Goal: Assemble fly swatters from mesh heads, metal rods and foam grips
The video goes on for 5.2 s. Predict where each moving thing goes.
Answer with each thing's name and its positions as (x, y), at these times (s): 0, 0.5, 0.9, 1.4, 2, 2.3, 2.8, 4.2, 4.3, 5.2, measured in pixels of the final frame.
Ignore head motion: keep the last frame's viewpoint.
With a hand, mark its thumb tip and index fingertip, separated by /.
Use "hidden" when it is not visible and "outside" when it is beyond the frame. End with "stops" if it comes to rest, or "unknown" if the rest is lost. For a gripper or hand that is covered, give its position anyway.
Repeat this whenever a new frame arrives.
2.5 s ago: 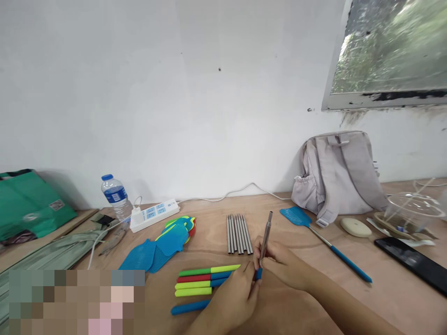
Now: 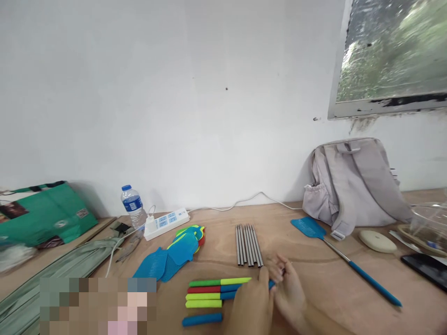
blue foam grip: (270, 286) (300, 282) (300, 281) (311, 303) (339, 325) (340, 328) (338, 326) (320, 317) (318, 313) (277, 316)
telescopic metal rod: (278, 274) (295, 250) (293, 249) (304, 258) (275, 313) (270, 321) (270, 328) outside outside (260, 304)
blue mesh swatter head: (182, 248) (186, 244) (189, 239) (235, 305) outside outside outside outside outside (215, 288)
left hand: (268, 291)/(270, 283) (187, 259)/(188, 239) (189, 245)/(193, 238) (221, 282)/(219, 268) outside/(250, 315) outside/(250, 326) outside/(248, 334) outside outside (254, 303)/(252, 297)
right hand: (276, 254)/(283, 271) (290, 238)/(293, 255) (292, 239)/(292, 251) (301, 253)/(301, 260) (283, 328)/(268, 303) (280, 334)/(267, 313) outside/(268, 321) outside outside (264, 314)/(265, 312)

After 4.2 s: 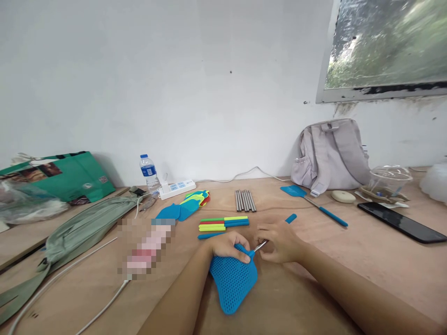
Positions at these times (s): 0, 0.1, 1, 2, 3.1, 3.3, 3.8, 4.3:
blue foam grip: (289, 221) (289, 219) (262, 227) hidden (270, 216) (273, 213) (278, 209) (306, 237)
telescopic metal rod: (261, 246) (261, 245) (251, 219) (242, 216) (236, 211) (237, 209) (233, 206) (247, 222)
blue mesh swatter head: (234, 280) (235, 279) (222, 202) (214, 197) (181, 206) (179, 206) (168, 205) (178, 208)
left hand: (252, 264)/(250, 260) (252, 261)/(250, 258) (247, 214)/(246, 216) (234, 206)/(233, 211) (206, 200)/(205, 204) (203, 200)/(203, 204) (190, 199)/(192, 203) (221, 207)/(229, 219)
right hand: (265, 250)/(258, 247) (265, 247)/(259, 245) (254, 226)/(254, 226) (249, 222)/(254, 233) (263, 217)/(258, 216) (267, 214)/(261, 213) (273, 210)/(270, 209) (254, 229)/(248, 221)

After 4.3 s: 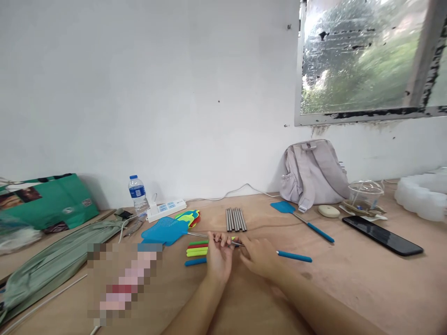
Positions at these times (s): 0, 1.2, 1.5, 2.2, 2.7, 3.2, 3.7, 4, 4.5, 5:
blue foam grip: (295, 257) (282, 243) (283, 240) (297, 231) (308, 226) (316, 229) (318, 229) (290, 230) (306, 225) (313, 224)
telescopic metal rod: (236, 244) (221, 240) (220, 238) (217, 235) (221, 234) (225, 236) (224, 236) (212, 236) (228, 230) (238, 229)
blue mesh swatter head: (165, 232) (134, 236) (131, 235) (111, 242) (109, 246) (101, 248) (99, 246) (87, 249) (112, 237) (124, 244)
left hand: (210, 228)/(217, 241) (191, 227)/(189, 240) (188, 227)/(186, 240) (171, 228)/(166, 241) (168, 232)/(162, 243) (161, 231)/(156, 245) (159, 231)/(155, 245) (142, 235)/(145, 243) (120, 239)/(137, 223) (121, 245)/(134, 230)
right hand: (244, 251)/(238, 241) (247, 243)/(243, 237) (248, 242)/(245, 237) (265, 234)/(262, 232) (278, 231)/(275, 233) (286, 232)/(285, 236) (288, 232)/(289, 236) (286, 230)/(287, 229) (300, 222)/(306, 226) unknown

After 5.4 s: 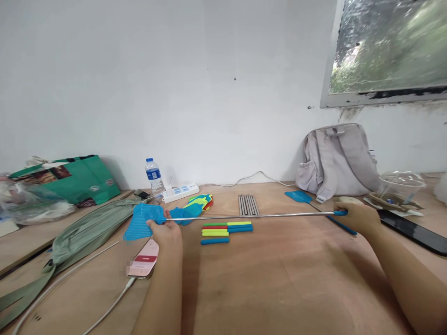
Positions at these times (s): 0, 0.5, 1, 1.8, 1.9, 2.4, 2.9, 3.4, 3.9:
blue foam grip: (341, 213) (321, 215) (285, 226) (269, 240) (272, 236) (335, 208) (340, 217) (345, 226) (345, 226)
telescopic metal rod: (251, 216) (246, 216) (242, 220) (252, 230) (250, 224) (319, 201) (322, 215) stops
blue mesh swatter head: (145, 221) (157, 218) (184, 213) (217, 208) (217, 205) (295, 186) (300, 198) stops
left hand: (145, 221)/(154, 211) (163, 218)/(171, 207) (186, 213)/(193, 203) (227, 209)/(228, 203) (230, 208)/(228, 202) (203, 211)/(204, 209) (193, 213)/(196, 205) (197, 214)/(199, 208) (195, 218)/(194, 207)
right hand: (331, 215)/(340, 218) (311, 218)/(321, 222) (287, 228)/(291, 232) (267, 248)/(269, 249) (266, 240)/(262, 235) (330, 207)/(326, 209) (316, 215)/(311, 213) (258, 209)/(254, 209) (259, 210)/(257, 212)

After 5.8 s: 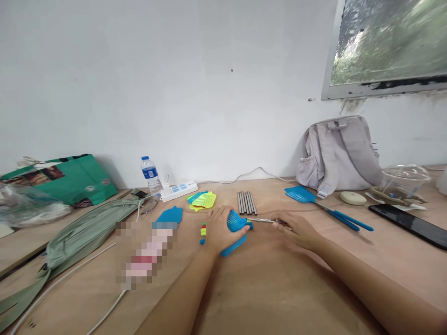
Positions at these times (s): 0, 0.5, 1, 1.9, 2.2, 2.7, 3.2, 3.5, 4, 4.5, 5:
blue mesh swatter head: (235, 231) (239, 236) (235, 233) (312, 178) (327, 207) (326, 211) (324, 216) (316, 219) (304, 210) (282, 200) (294, 221)
telescopic metal rod: (264, 221) (267, 228) (264, 227) (283, 213) (273, 218) (273, 224) (275, 227) (274, 228) (265, 221) (252, 212) (259, 225)
blue foam grip: (203, 242) (203, 242) (203, 242) (226, 242) (244, 225) (248, 231) (254, 234) (255, 235) (250, 227) (237, 220) (233, 229)
left hand: (247, 226)/(236, 214) (252, 237)/(239, 223) (245, 219)/(235, 215) (228, 246)/(226, 245) (241, 228)/(243, 232) (248, 233)/(253, 226) (256, 237)/(261, 231) (259, 239)/(262, 233) (251, 230)/(256, 223) (240, 223)/(242, 218) (240, 232)/(242, 224)
right hand: (274, 224)/(270, 223) (277, 230)/(274, 229) (272, 228)/(270, 228) (279, 211)/(281, 213) (283, 210)/(279, 216) (282, 210)/(278, 225) (271, 218)/(270, 227) (270, 222)/(269, 228) (265, 214)/(268, 223) (290, 202)/(287, 202) (292, 214)/(288, 210)

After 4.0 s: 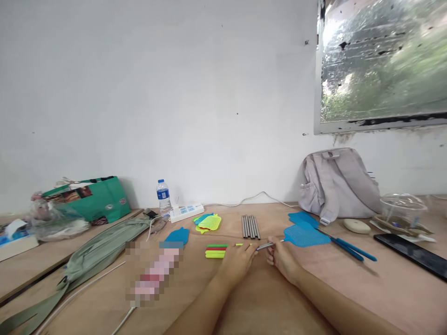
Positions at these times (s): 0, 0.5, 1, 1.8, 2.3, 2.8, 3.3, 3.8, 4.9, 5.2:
blue mesh swatter head: (306, 235) (284, 224) (297, 247) (300, 249) (298, 251) (299, 247) (284, 208) (300, 223) (370, 215) (374, 219)
telescopic metal rod: (268, 245) (256, 235) (262, 248) (265, 252) (263, 254) (262, 247) (261, 234) (276, 250) (298, 235) (284, 231)
blue foam grip: (254, 250) (242, 242) (237, 251) (240, 256) (239, 257) (238, 250) (252, 247) (244, 290) (234, 249) (216, 239)
left hand: (255, 253)/(260, 246) (244, 245)/(246, 240) (244, 254)/(246, 247) (249, 260)/(249, 254) (248, 260)/(249, 256) (247, 253)/(249, 247) (254, 248)/(258, 243) (270, 257)/(264, 271) (241, 249)/(238, 258) (236, 240)/(237, 239)
right hand: (268, 238)/(271, 247) (291, 226)/(288, 226) (294, 238)/(290, 234) (291, 247)/(288, 243) (289, 249)/(288, 248) (296, 239)/(289, 234) (278, 235)/(272, 228) (284, 227)/(283, 238) (353, 209)/(356, 219) (329, 216)/(327, 225)

